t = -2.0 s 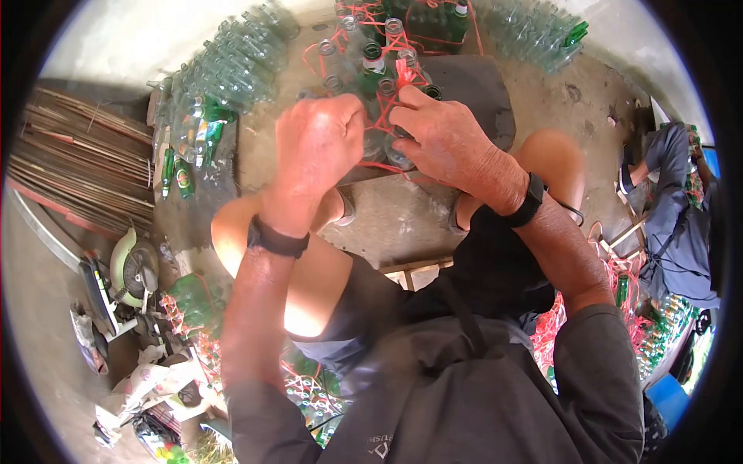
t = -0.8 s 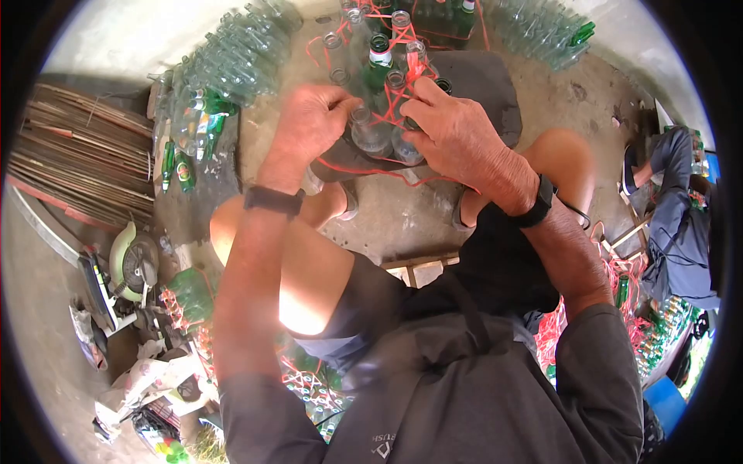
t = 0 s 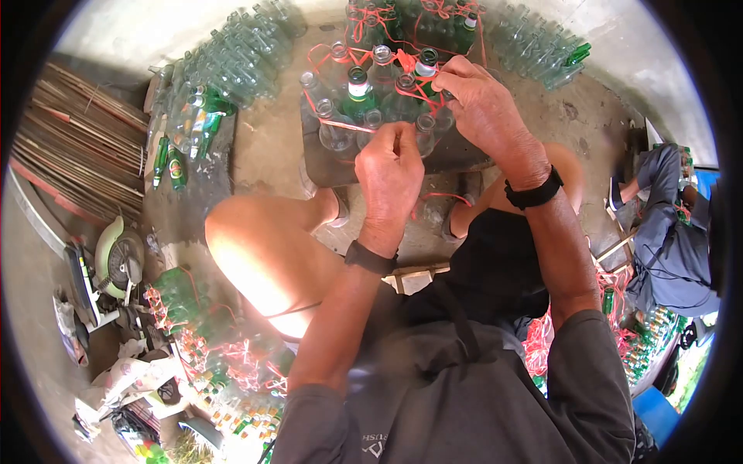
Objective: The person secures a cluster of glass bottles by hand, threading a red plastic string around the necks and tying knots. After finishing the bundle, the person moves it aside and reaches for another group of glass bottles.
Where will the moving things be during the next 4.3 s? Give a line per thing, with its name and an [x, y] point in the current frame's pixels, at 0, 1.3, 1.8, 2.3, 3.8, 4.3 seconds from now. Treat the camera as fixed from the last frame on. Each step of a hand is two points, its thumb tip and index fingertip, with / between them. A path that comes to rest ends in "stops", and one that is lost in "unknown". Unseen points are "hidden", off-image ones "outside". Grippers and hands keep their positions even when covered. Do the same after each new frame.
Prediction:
red plastic string: [371, 130] [387, 130] [382, 131] [387, 131] [397, 128] [403, 127]
left hand: [410, 128]/[409, 128] [393, 135]/[397, 152] [393, 133]/[395, 157] [394, 138]/[395, 152] [403, 134]/[404, 146] [404, 131]/[410, 144]
right hand: [454, 101]/[441, 87] [410, 130]/[404, 133] [409, 133]/[405, 135] [414, 130]/[413, 129] [421, 109]/[426, 96] [418, 94]/[433, 84]

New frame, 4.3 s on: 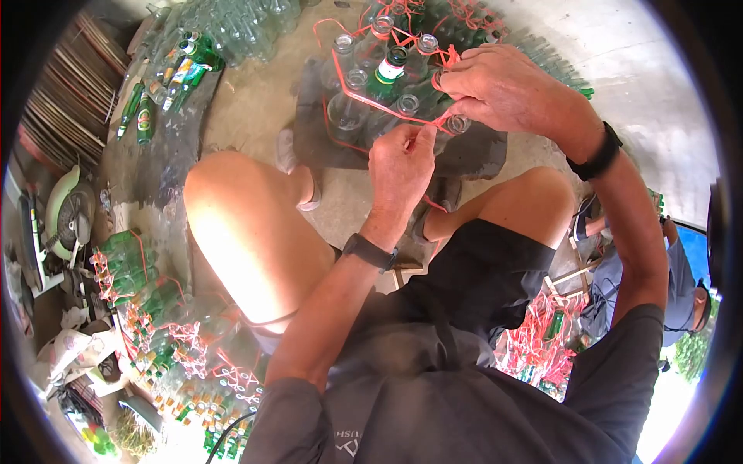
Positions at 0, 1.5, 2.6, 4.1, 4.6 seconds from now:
left hand: [427, 127]/[426, 141] [428, 128]/[433, 137] [428, 128]/[433, 139] [415, 141]/[418, 147] [407, 145]/[411, 149]
right hand: [459, 96]/[477, 91] [453, 62]/[461, 63] [444, 60]/[445, 63] [453, 65]/[446, 65] [463, 105]/[464, 85]

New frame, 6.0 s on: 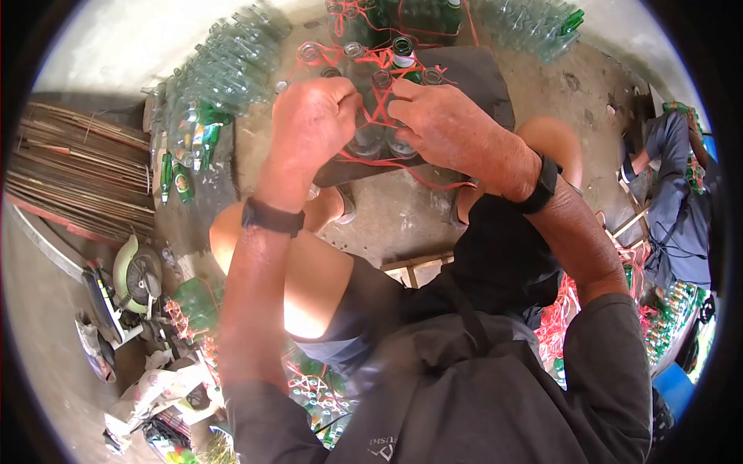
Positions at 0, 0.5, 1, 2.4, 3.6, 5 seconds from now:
red plastic string: [377, 114] [376, 118] [375, 118] [370, 139] [362, 143] [365, 138]
cluster of clear and green glass bottles: [366, 97] [364, 101] [363, 101] [360, 105] [355, 110] [355, 110]
left hand: [355, 95]/[350, 94] [344, 105]/[335, 101] [335, 114]/[332, 113] [371, 158]/[365, 148] [364, 141]/[377, 160] [375, 148]/[382, 157]
right hand: [408, 131]/[406, 122] [407, 135]/[403, 123] [404, 130]/[403, 123] [428, 96]/[414, 90] [377, 129]/[369, 139] [379, 124]/[372, 118]

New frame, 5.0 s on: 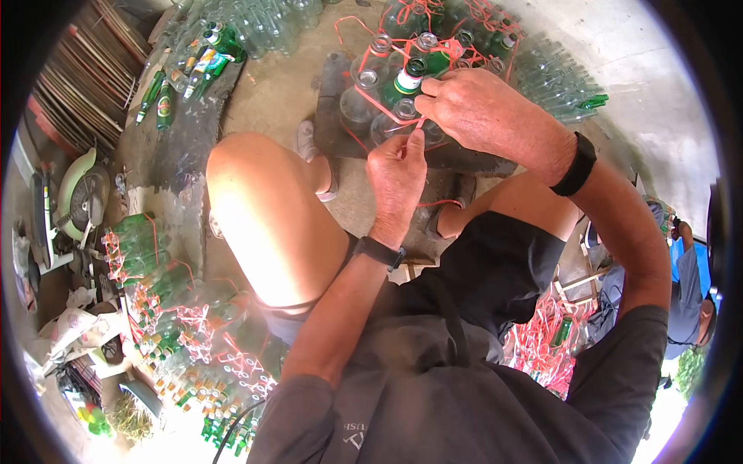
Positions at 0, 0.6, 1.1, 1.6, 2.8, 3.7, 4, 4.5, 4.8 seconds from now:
red plastic string: [418, 121] [424, 121] [425, 121] [428, 121] stops
left hand: [419, 134]/[416, 145] [424, 133]/[422, 144] [425, 135]/[427, 147] [428, 133]/[433, 144] [435, 131]/[442, 143] [436, 129]/[447, 136] stops
right hand: [445, 114]/[441, 106] [447, 109]/[442, 104] [450, 100]/[445, 96] [458, 94]/[450, 89] [453, 88]/[463, 77] [439, 54]/[433, 47] [433, 50]/[432, 50] [427, 50]/[418, 56] [411, 47]/[408, 54]

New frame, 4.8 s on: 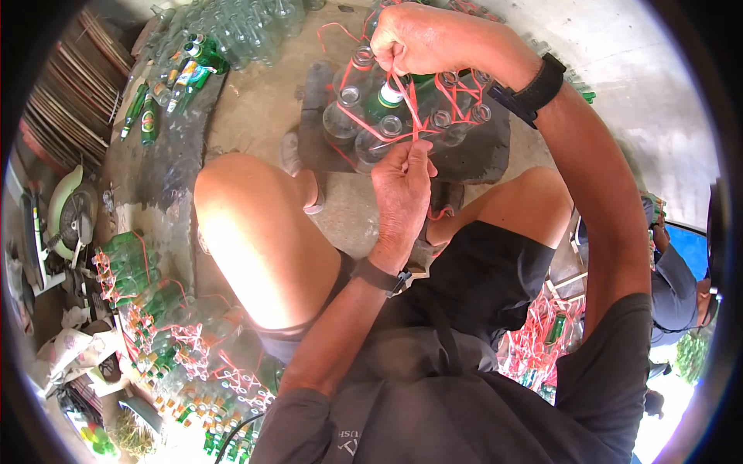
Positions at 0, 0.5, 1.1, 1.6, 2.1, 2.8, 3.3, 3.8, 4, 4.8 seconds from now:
red plastic string: [416, 130] [418, 131] [415, 131] [409, 132] [410, 132] [407, 135] [406, 133] [417, 118] [414, 115] [395, 116]
left hand: [425, 145]/[435, 148] [426, 143]/[436, 147] [422, 157]/[433, 160] [411, 156]/[422, 158] [409, 160]/[418, 163] [408, 165]/[413, 168] [406, 170]/[407, 173] [399, 124]/[396, 125] [396, 102]/[393, 105] [368, 116]/[364, 113]
right hand: [395, 58]/[391, 65] [404, 65]/[419, 63] [389, 60]/[393, 64] [402, 95]/[390, 78] [397, 91]/[390, 78] [425, 125]/[406, 80] [425, 123]/[407, 79] [419, 124]/[401, 70] [419, 122]/[401, 65] [406, 126]/[406, 81]

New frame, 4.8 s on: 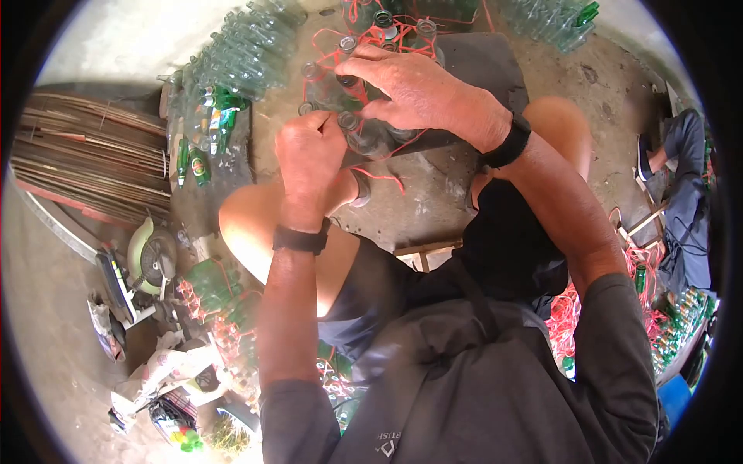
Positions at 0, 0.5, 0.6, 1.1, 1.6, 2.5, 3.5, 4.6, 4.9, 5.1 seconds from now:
red plastic string: [360, 104] [356, 101] [356, 103] [342, 123] [341, 123] [335, 120] [340, 118] stops
left hand: [333, 115]/[333, 113] [333, 126]/[330, 121] [334, 129]/[330, 126] [334, 130]/[335, 126] [338, 122]/[345, 129] [338, 111]/[345, 139] [346, 116]/[349, 131] stops
right hand: [367, 110]/[342, 74] [368, 105]/[341, 70] [370, 106]/[342, 71] [363, 88]/[336, 74] [338, 108]/[339, 117] [346, 105]/[351, 110] [341, 99]/[351, 91] [339, 54]/[343, 56] [349, 58]/[346, 62] [353, 53]/[344, 60]

